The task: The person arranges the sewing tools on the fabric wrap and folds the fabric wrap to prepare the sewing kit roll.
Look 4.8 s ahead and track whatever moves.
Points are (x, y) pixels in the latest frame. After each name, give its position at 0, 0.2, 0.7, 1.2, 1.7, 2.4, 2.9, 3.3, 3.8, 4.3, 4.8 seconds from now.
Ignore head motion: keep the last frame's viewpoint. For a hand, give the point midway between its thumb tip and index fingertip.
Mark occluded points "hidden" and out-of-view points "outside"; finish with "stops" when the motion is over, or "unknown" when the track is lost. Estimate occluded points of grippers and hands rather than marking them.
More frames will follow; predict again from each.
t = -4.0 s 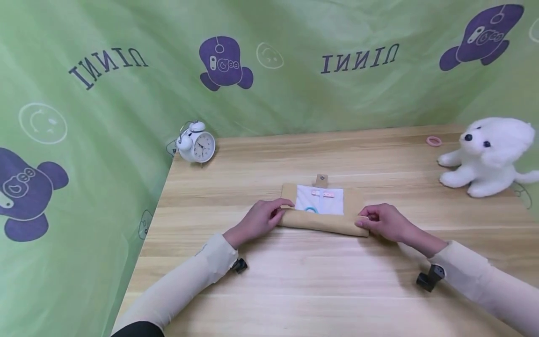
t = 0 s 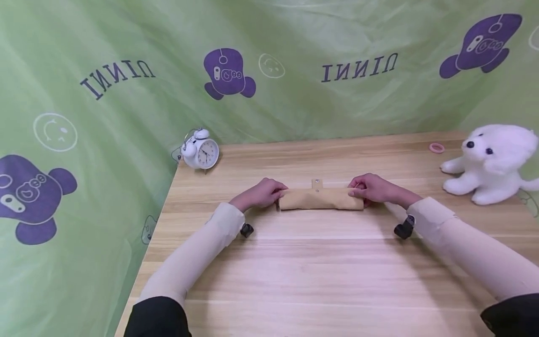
left hand: (287, 194) (287, 192) (293, 187) (299, 192) (295, 193) (293, 188) (305, 204) (303, 202) (305, 199) (311, 193) (313, 194)
right hand: (351, 195) (351, 194) (347, 189) (342, 191) (341, 191) (342, 183) (336, 202) (335, 198) (331, 188) (316, 179) (315, 178)

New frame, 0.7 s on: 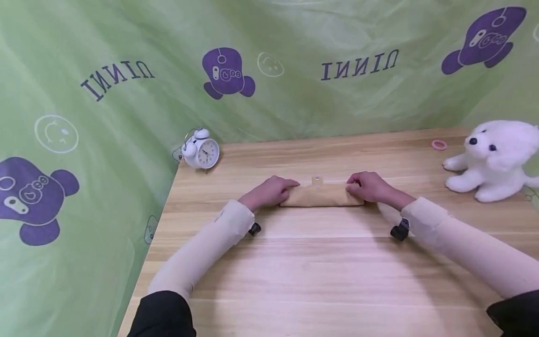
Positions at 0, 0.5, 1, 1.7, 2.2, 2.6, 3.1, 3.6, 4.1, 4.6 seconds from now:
left hand: (294, 186) (299, 191) (295, 192) (293, 187) (305, 203) (303, 201) (305, 198) (312, 192) stops
right hand: (347, 188) (343, 190) (342, 189) (343, 182) (336, 201) (335, 197) (331, 187) (317, 178) stops

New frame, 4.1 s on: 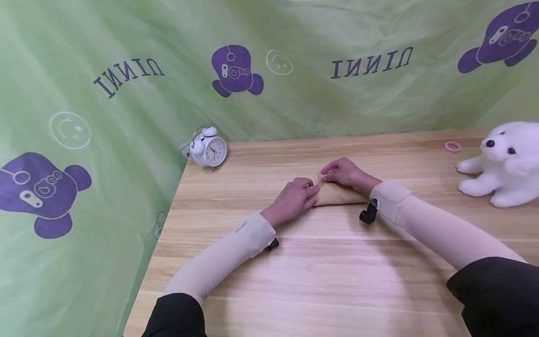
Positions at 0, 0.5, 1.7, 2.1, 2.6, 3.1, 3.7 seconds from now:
right hand: (323, 177) (325, 175) (327, 191) (327, 195) (328, 195) (338, 186) unknown

